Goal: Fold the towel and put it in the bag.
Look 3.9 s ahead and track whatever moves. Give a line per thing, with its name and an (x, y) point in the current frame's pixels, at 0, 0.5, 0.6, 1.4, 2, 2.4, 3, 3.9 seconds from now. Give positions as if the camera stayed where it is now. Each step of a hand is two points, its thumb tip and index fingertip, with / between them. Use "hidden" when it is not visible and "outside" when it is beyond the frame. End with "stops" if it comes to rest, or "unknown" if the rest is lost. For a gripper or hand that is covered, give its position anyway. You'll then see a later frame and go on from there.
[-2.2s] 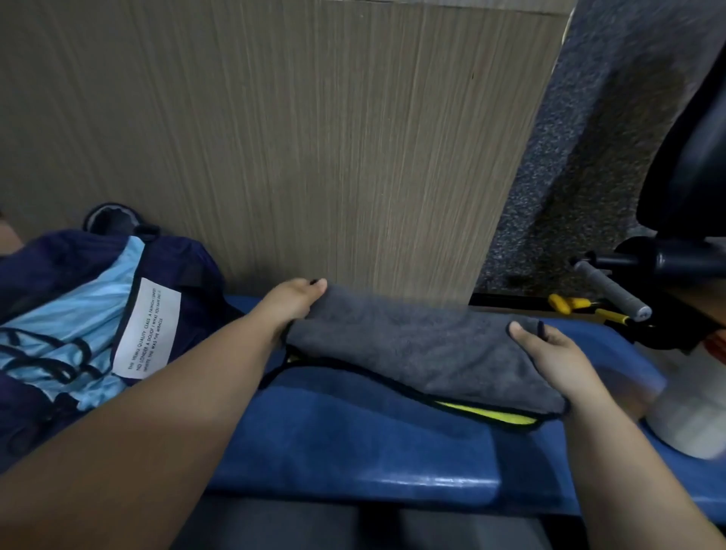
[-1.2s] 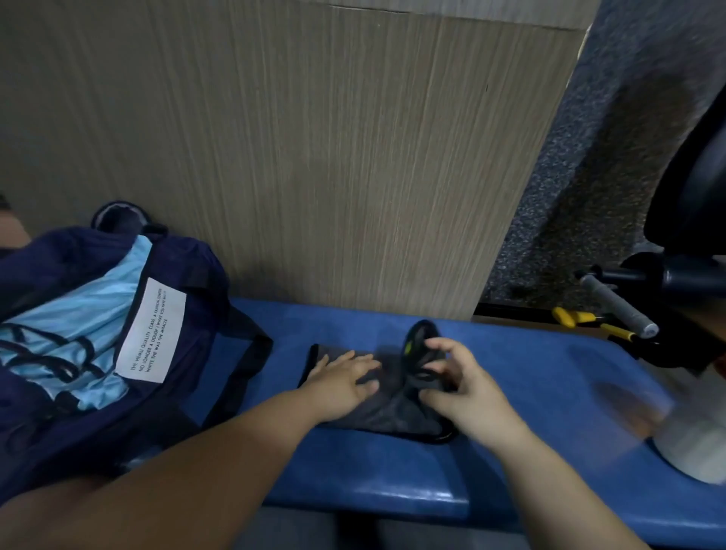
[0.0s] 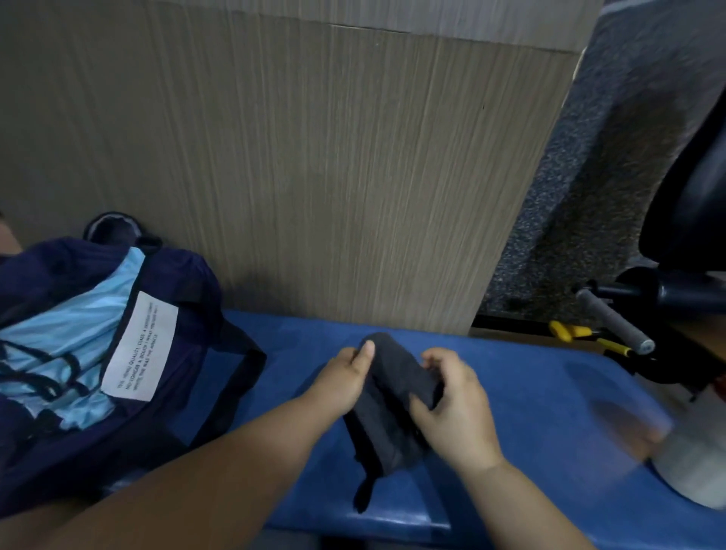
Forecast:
gray towel with yellow lining: (388, 403) (380, 408) (379, 408) (392, 401) (331, 336) (135, 279) (89, 295) (280, 357)
navy duffel bag: (91, 363) (91, 363) (91, 363) (91, 363) (91, 363) (91, 363) (102, 383) (273, 393)
left hand: (374, 338)/(371, 360) (360, 370)/(335, 362) (361, 368)/(328, 355) (378, 369)/(362, 369) (323, 304)/(304, 317) (115, 250)/(97, 242) (70, 276)/(53, 280) (282, 337)/(281, 320)
right hand: (410, 400)/(416, 356) (386, 411)/(409, 376) (385, 416)/(411, 386) (398, 412)/(416, 381) (336, 353)/(362, 321) (193, 294)/(181, 281) (116, 308)/(160, 304) (298, 320)/(309, 354)

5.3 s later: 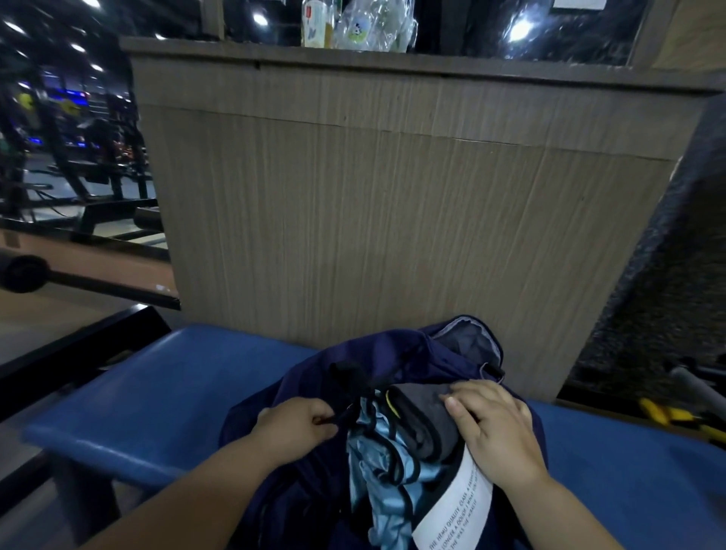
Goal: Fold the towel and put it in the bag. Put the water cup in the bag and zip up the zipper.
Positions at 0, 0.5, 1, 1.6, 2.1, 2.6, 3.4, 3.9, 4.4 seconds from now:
navy duffel bag: (380, 454) (391, 433) (383, 441) (342, 415) (342, 415) (342, 415) (342, 415) (342, 426) (384, 432)
white cup with red lid: outside outside outside outside outside outside (555, 376) (506, 354) (512, 352)
left hand: (342, 422)/(338, 424) (359, 291)/(366, 293) (365, 314)/(368, 309) (643, 460)/(622, 444) outside outside (572, 376)/(523, 360) (512, 344)/(475, 342) (526, 350)/(475, 332)
right hand: (453, 398)/(439, 394) (472, 406)/(459, 408) (436, 388)/(431, 384) (681, 503)/(693, 491) outside outside (554, 417)/(551, 396) (526, 392)/(532, 414) (656, 397)/(656, 432)

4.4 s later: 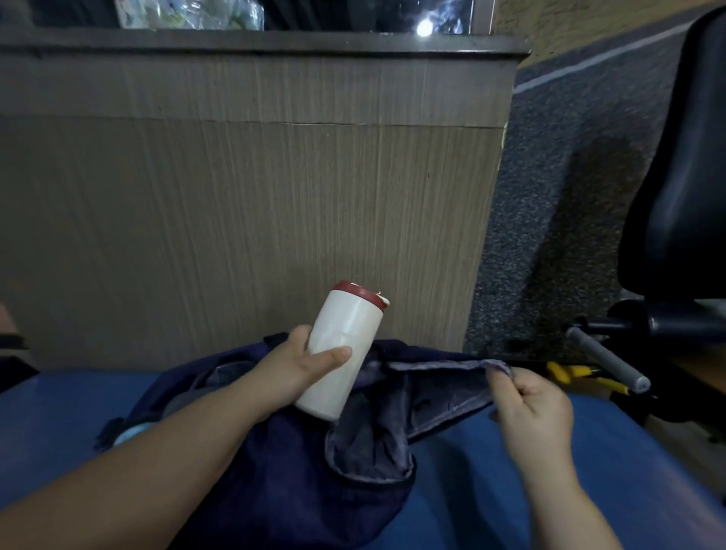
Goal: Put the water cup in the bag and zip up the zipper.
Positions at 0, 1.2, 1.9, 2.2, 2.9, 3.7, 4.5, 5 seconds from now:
navy duffel bag: (284, 454) (268, 462) (294, 477) (290, 474) (306, 466) (355, 472) (383, 482) (383, 457)
white cup with red lid: (341, 350) (403, 460) (397, 506) hidden hidden hidden hidden hidden
left hand: (354, 346)/(330, 332) (426, 449)/(373, 424) (331, 395)/(338, 393) (278, 441)/(287, 401) (253, 454)/(289, 410) (205, 432)/(215, 405) (197, 439)/(191, 439) (157, 387)/(187, 381)
right hand: (493, 372)/(503, 408) (461, 373)/(473, 409) (380, 430)/(405, 424) (331, 427)/(352, 447) (391, 381)/(379, 376) (385, 404)/(377, 379) (195, 446)/(231, 429) (190, 394)/(230, 424)

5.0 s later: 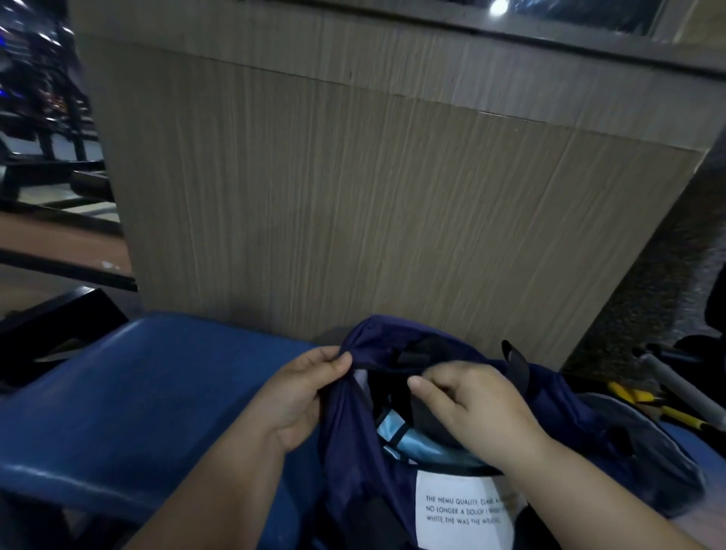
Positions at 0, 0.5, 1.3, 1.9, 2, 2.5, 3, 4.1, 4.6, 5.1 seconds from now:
navy duffel bag: (471, 448) (471, 452) (473, 456) (447, 415) (435, 407) (438, 418) (443, 429) (439, 439) (449, 424) (452, 410)
left hand: (351, 359)/(359, 355) (336, 367)/(353, 356) (362, 375)/(357, 350) (305, 326)/(294, 315) (296, 328)/(285, 319) (465, 387)/(458, 347) (461, 376)/(461, 378) (624, 468)/(609, 421) (626, 451)/(568, 417) (584, 375)/(573, 374)
right hand: (412, 376)/(424, 407) (320, 402)/(338, 370) (363, 353)/(364, 344) (440, 329)/(450, 322) (476, 323)/(488, 316) (475, 341)/(483, 334) (503, 355)/(513, 347) (641, 405)/(656, 410) (643, 448)/(646, 456) (596, 471)/(619, 476)

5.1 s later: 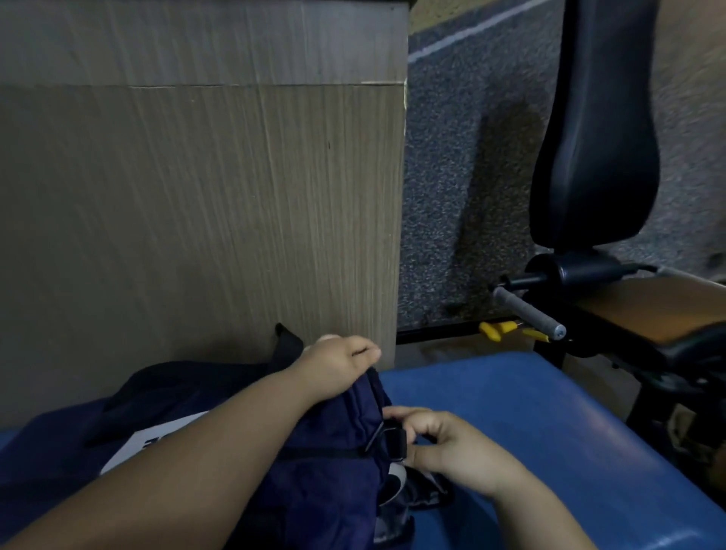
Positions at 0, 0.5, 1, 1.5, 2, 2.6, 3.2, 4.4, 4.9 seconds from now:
navy duffel bag: (216, 459) (217, 456) (214, 464) (194, 501) (201, 493) (206, 485) (222, 486) (211, 483) (211, 486)
left hand: (378, 351)/(380, 350) (366, 381)/(368, 354) (372, 372)/(369, 371) (362, 351)/(362, 352) (362, 346)/(362, 345) (383, 373)/(380, 371) (372, 352)/(390, 343) (362, 407)/(374, 382) (363, 400)/(371, 391)
right hand: (392, 459)/(406, 459) (390, 395)/(377, 393) (375, 379)/(368, 359) (364, 367)/(352, 354) (375, 359)/(359, 353) (367, 365)/(355, 365) (370, 374)/(371, 371) (383, 370)/(384, 382) (356, 410)/(394, 417)

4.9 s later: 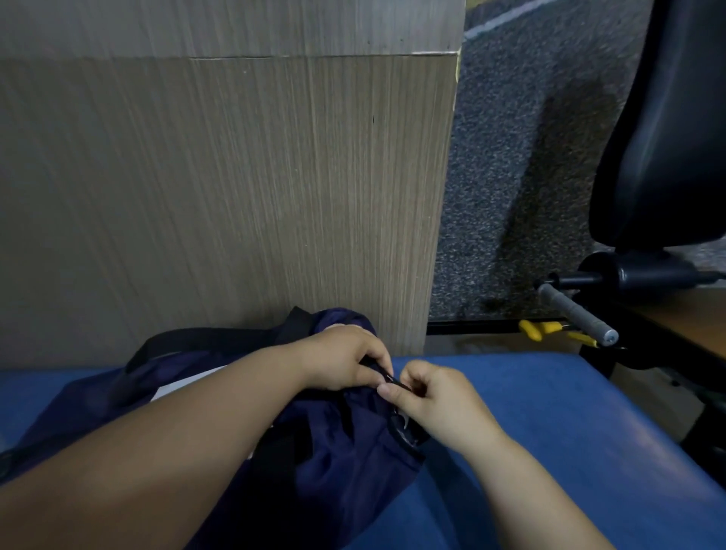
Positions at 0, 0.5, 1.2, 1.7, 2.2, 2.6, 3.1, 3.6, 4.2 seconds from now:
navy duffel bag: (238, 437) (233, 436) (237, 433) (224, 448) (228, 450) (186, 475) (197, 476) (183, 469) (197, 443)
left hand: (386, 379)/(396, 371) (382, 376)/(388, 369) (370, 374)/(377, 376) (399, 422)/(387, 406) (380, 393)/(379, 383) (186, 531)/(234, 414) outside/(199, 429) (162, 510)/(206, 411) (103, 474)/(120, 424)
right hand: (378, 387)/(416, 399) (382, 383)/(416, 394) (404, 435)/(428, 442) (402, 436)/(430, 446) (419, 434)/(423, 431) (242, 506)/(255, 429) (266, 440)/(268, 419) outside/(150, 479) (197, 451)/(197, 445)

